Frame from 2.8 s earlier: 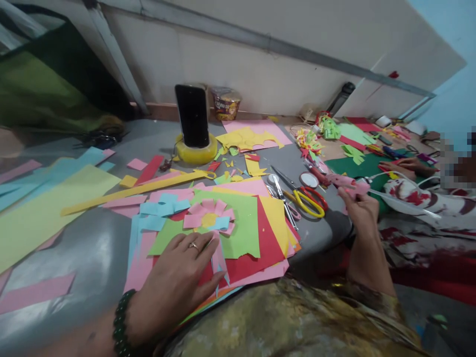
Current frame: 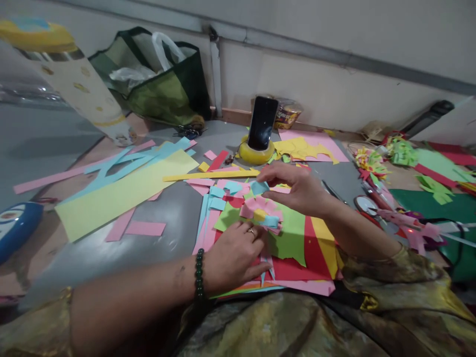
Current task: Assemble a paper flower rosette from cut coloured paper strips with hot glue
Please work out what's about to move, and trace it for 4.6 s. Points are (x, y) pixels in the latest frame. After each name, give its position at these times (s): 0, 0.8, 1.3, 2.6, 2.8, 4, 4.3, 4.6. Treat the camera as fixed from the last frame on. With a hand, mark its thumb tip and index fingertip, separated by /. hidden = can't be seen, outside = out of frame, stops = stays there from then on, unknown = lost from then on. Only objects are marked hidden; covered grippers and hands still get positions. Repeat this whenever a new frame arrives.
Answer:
blue folded paper petal: (259, 187) (311, 184) (273, 208) (266, 213) stops
left hand: (272, 266)/(263, 245) (228, 166)/(230, 172) (255, 218)/(253, 220) (259, 230)/(253, 228) stops
right hand: (262, 192)/(257, 187) (312, 197)/(312, 184) (276, 203)/(273, 205) (270, 207)/(264, 210) (284, 198)/(270, 205) (278, 203)/(269, 211) (271, 214)/(268, 218) (270, 214)/(270, 216)

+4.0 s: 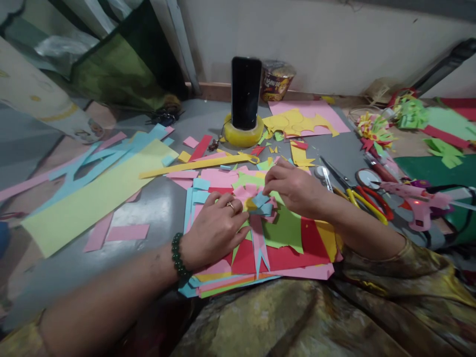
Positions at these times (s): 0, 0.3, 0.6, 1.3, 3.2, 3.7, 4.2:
pink paper flower rosette: (254, 203) (254, 203) (254, 203) (255, 204) (255, 212) (250, 211) (247, 213)
blue folded paper petal: (261, 199) (259, 198) (259, 199) (260, 200) (253, 224) (254, 221) (256, 222)
left hand: (248, 222)/(244, 221) (249, 222)/(245, 220) (250, 222)/(244, 221) (252, 224)/(247, 220) (233, 235)/(235, 239) (238, 235)/(238, 236) (256, 236)/(241, 232)
right hand: (270, 189)/(261, 198) (264, 202)/(261, 205) (263, 202)/(263, 204) (271, 184)/(264, 188) unknown

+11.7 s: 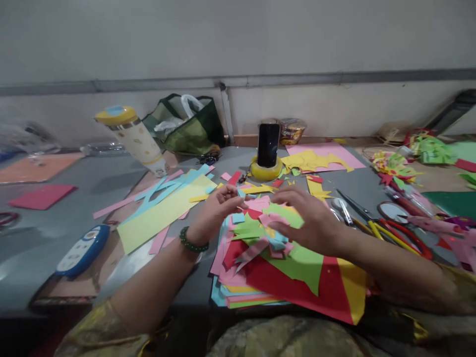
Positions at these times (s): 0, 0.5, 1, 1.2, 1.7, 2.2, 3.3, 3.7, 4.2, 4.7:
blue folded paper petal: (241, 194) (264, 209) (271, 215) (278, 222) stops
left hand: (250, 199)/(238, 196) (267, 215)/(257, 213) (269, 223)/(262, 227) (266, 237)/(264, 241) (265, 241)/(262, 243) stops
right hand: (271, 220)/(270, 206) (263, 214)/(253, 207) (275, 221)/(270, 215) (280, 223)/(279, 219) (281, 226)/(280, 225) (282, 227)/(279, 226) (286, 226)/(278, 226) (285, 227)/(281, 230) (285, 227)/(280, 231) (286, 231)/(282, 233)

